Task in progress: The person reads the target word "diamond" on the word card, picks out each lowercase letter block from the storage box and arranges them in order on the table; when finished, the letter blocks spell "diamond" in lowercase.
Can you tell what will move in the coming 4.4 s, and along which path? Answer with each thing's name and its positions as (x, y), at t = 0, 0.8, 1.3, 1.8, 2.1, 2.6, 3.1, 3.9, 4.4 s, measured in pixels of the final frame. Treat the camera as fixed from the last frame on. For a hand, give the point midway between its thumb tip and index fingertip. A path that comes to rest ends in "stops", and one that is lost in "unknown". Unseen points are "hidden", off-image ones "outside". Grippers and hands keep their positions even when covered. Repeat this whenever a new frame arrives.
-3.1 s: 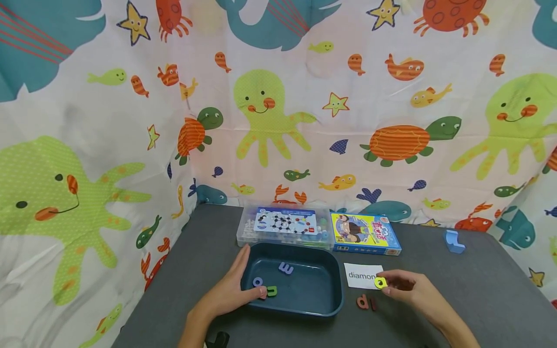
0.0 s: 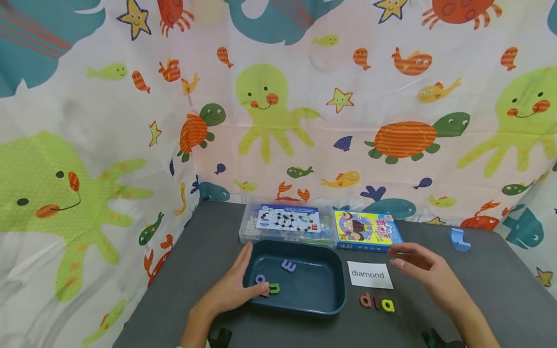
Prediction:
right hand: (392, 251) (351, 205) (312, 213) (294, 233) (291, 240) (287, 258) (289, 264) (286, 269) (285, 273)

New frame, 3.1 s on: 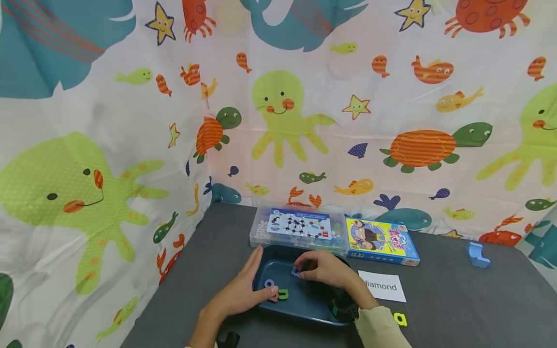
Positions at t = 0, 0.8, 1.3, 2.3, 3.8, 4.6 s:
purple letter m block: (297, 273) (297, 272) (297, 276) (297, 281) (293, 263) (299, 248)
right hand: (299, 269) (296, 274) (294, 279) (297, 281) (296, 261) (305, 247)

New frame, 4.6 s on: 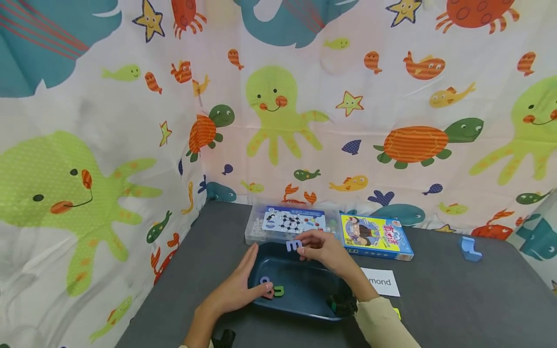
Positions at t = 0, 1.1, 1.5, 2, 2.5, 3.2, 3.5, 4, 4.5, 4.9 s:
purple letter m block: (294, 246) (347, 252) (368, 264) (390, 282) (405, 294) (414, 309) stops
right hand: (299, 244) (350, 251) (371, 261) (390, 280) (405, 291) (414, 304) (414, 309) stops

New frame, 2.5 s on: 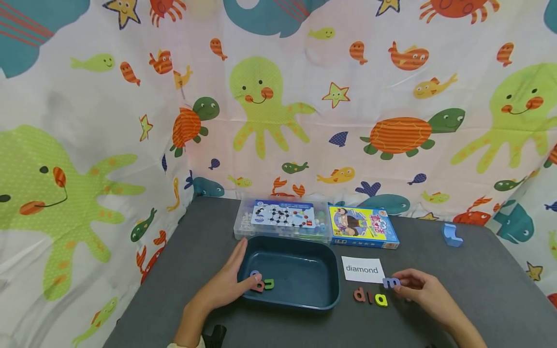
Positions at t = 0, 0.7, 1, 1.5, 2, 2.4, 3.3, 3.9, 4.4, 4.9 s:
purple letter m block: (392, 282) (399, 296) stops
right hand: (392, 279) (400, 291) (400, 296) (400, 299) (401, 299) (401, 298) (403, 289) (409, 246) (396, 210) (360, 183)

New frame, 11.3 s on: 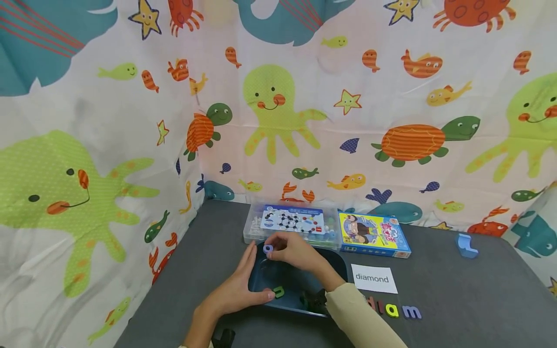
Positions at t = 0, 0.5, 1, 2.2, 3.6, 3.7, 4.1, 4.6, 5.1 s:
purple letter o block: (268, 248) (280, 237) (292, 239) (341, 248) (408, 259) (412, 264) (426, 285) (431, 301) (430, 310)
right hand: (268, 249) (280, 238) (291, 240) (340, 248) (403, 258) (407, 263) (421, 281) (425, 297) (425, 306)

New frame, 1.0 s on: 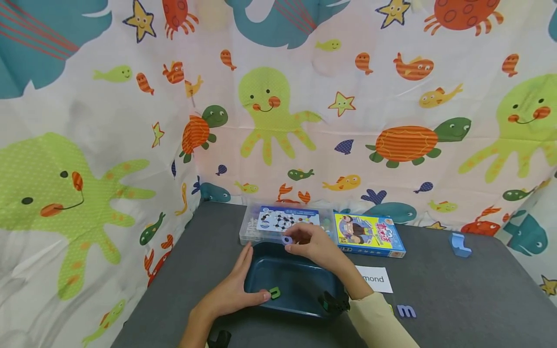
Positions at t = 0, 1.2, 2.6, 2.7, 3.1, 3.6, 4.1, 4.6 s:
purple letter o block: (287, 240) (336, 248) (402, 259) (406, 263) (420, 284) (425, 299) (424, 308) (423, 311)
right hand: (287, 241) (335, 248) (397, 257) (401, 262) (415, 280) (420, 296) (419, 305) (418, 308)

